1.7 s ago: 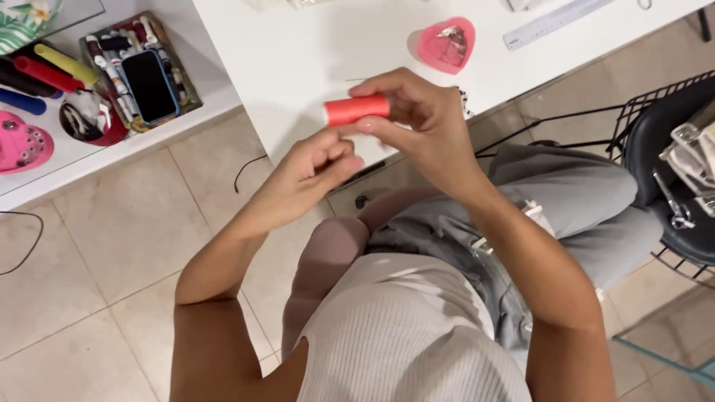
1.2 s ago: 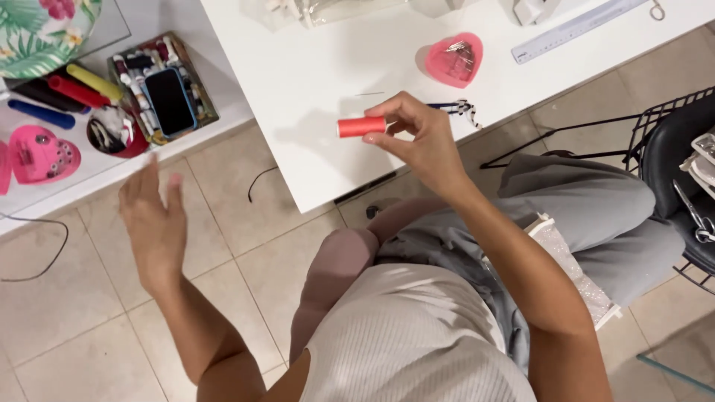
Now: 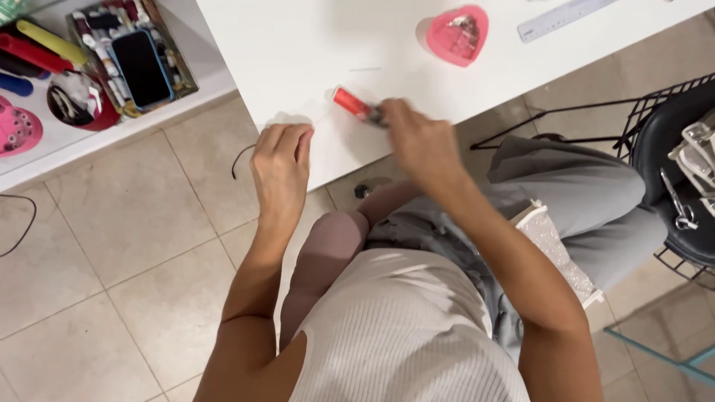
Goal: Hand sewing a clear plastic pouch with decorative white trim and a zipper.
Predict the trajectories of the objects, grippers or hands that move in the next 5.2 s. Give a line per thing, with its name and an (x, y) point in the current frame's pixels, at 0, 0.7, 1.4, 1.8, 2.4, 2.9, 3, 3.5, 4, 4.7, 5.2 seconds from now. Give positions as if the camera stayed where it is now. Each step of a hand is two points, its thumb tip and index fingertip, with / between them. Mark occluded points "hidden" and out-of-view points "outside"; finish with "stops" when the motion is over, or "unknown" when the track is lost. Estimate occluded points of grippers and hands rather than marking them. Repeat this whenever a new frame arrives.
dark blue thread snips: (377, 115) (358, 125) (485, 74) stops
sewing needle: (365, 69) (365, 69) hidden hidden hidden hidden hidden hidden (410, 213) stops
left hand: (309, 133)/(311, 131) (307, 127)/(310, 126) (370, 146)/(372, 137) (360, 129)/(357, 127) (373, 158)/(373, 158) (393, 198)/(389, 193) (392, 201)/(389, 195) (395, 208)/(390, 205) (397, 207)/(392, 204) stops
right hand: (389, 120)/(387, 111) (363, 131)/(370, 123) (381, 101)/(375, 82) (374, 164)/(375, 153) (381, 156)/(385, 149) (398, 204)/(403, 197) (398, 211)/(403, 205) (401, 219)/(406, 214) (404, 219)/(409, 213) stops

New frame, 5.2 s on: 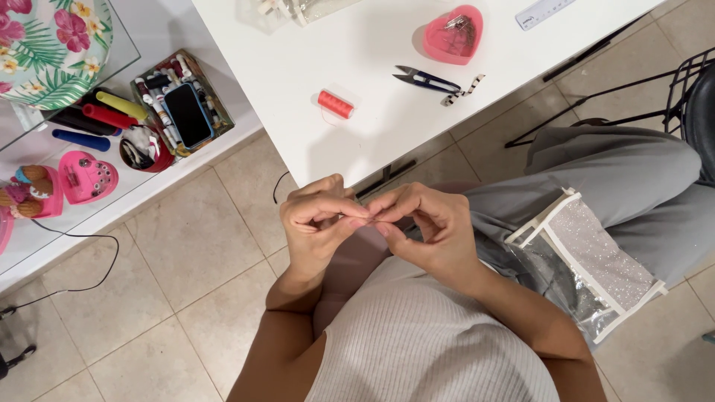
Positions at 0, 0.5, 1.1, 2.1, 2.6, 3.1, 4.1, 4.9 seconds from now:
length of red thread: hidden hidden hidden (660, 296) (690, 342) (687, 323) (678, 305) (684, 345)
left hand: (366, 217)/(364, 213) (368, 220)/(366, 213) (375, 221)/(374, 212) (586, 146)/(577, 143) (574, 119)/(557, 117) (588, 138)/(570, 130) (644, 294)/(657, 292) (660, 329)/(685, 346)
right hand: (374, 225)/(378, 222) (375, 227)/(380, 225) (377, 226)/(383, 223) outside unknown

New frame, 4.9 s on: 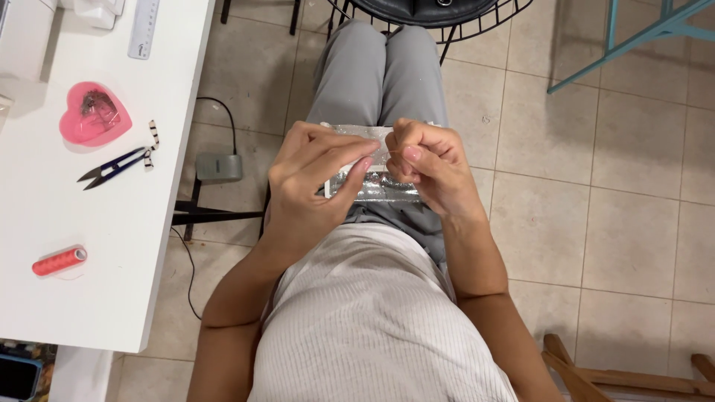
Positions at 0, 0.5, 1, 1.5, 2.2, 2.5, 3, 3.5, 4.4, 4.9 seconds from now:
length of red thread: (387, 146) (393, 152) (389, 161) (391, 164) (384, 166) hidden hidden hidden hidden (416, 174)
left hand: (368, 152)/(376, 148) (371, 152)/(381, 153) (371, 159)/(378, 164) (374, 165)/(381, 165) (369, 161)/(372, 169) (351, 151)/(363, 147) (390, 175)/(394, 149) (385, 171)/(385, 165) (406, 174)/(413, 178) (407, 182)/(406, 180)
right hand: (406, 149)/(411, 171) (406, 148)/(413, 172) (405, 153)/(410, 174) (405, 157)/(409, 177) (410, 157)/(415, 177) (410, 155)/(410, 177) (404, 149)/(404, 172) (401, 149)/(398, 171) (415, 166)/(412, 184) (425, 162)/(421, 173)

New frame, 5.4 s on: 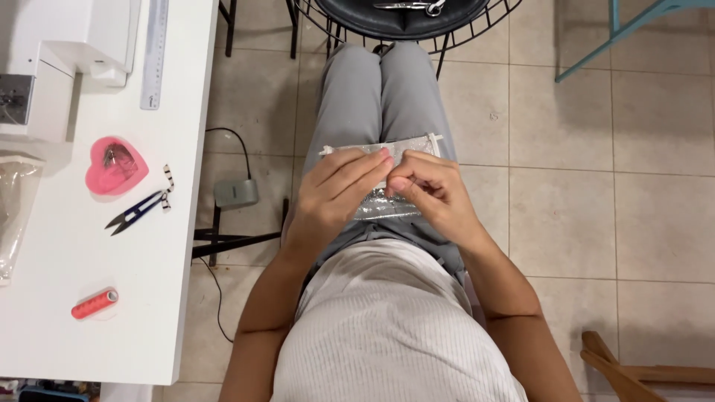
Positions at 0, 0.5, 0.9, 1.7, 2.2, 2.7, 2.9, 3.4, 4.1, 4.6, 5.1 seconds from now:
clear plastic pouch with white trim: (382, 179) (382, 179) (382, 179) (382, 179) (382, 179) (382, 179) (382, 179) (382, 179) (388, 165) (381, 203) (387, 197)
length of red thread: (402, 168) (404, 159) (406, 152) (414, 155) (419, 157) (399, 162) (395, 167) hidden hidden hidden hidden
left hand: (387, 163)/(398, 163) (377, 153)/(377, 170) (393, 149)/(374, 171) (404, 167)/(406, 164) (397, 168)/(394, 171) (369, 170)/(370, 171) (238, 176)/(244, 169) (355, 159)/(357, 155) (374, 161)/(371, 151) (382, 282)/(384, 283) (441, 209)/(438, 211)
right hand: (389, 180)/(386, 193) (387, 174)/(386, 188) (423, 141)/(420, 156) (410, 160)/(408, 179) (444, 136)/(436, 157) (429, 135)/(426, 147) (511, 134)/(500, 149) (664, 134)/(659, 134) (383, 269)/(397, 211) (427, 227)/(427, 216) (443, 230)/(451, 201)

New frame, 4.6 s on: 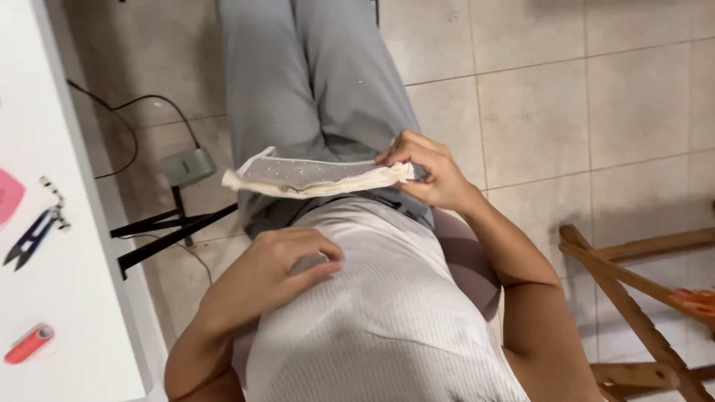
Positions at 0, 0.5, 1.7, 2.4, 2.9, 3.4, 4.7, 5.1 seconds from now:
clear plastic pouch with white trim: (322, 175) (342, 160) (346, 167) (352, 164) (348, 167) (348, 171) (361, 167) (362, 165)
left hand: (341, 265)/(345, 263) (399, 161)/(396, 163) (402, 156)/(395, 158) (397, 157)/(401, 161) (397, 165)/(402, 171) (399, 161)/(400, 164) (406, 138)/(404, 139) (407, 144)/(402, 144)
right hand: (386, 185)/(385, 170) (406, 183)/(411, 146) (583, 98)/(573, 92) (411, 144)/(409, 148) (412, 151)/(405, 154) (412, 150)/(406, 151) unknown

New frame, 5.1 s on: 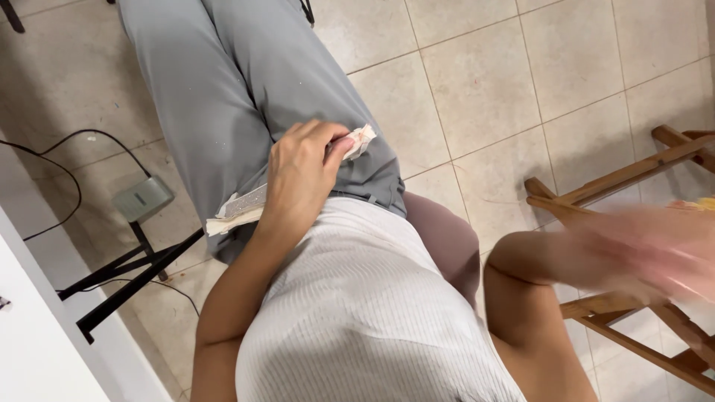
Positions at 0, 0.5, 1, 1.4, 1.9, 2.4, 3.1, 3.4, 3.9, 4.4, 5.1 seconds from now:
clear plastic pouch with white trim: (285, 184) (285, 186) (287, 187) (288, 184) (286, 187) (283, 192) (290, 181) (293, 183) (296, 186) (303, 184) (304, 184)
length of red thread: hidden hidden hidden hidden hidden hidden (396, 218) (494, 265) hidden hidden hidden
left hand: (351, 141)/(346, 143) (346, 143)/(345, 147) (350, 150)/(348, 153) (349, 151)/(348, 148) (349, 156)/(355, 157) (351, 156)/(354, 158) (334, 142)/(346, 137) (336, 144)/(348, 139) (341, 157)/(346, 148) (339, 163)/(340, 162) (337, 167)/(337, 164)
right hand: (593, 243)/(577, 222) (384, 126)/(373, 139) (372, 134)/(369, 144) (376, 131)/(370, 143) (372, 136)/(366, 150) (356, 168)/(353, 163) (508, 321)/(478, 322) (625, 359)/(616, 372) (456, 215)/(459, 224) (382, 145)/(371, 154) (370, 152)/(362, 156)

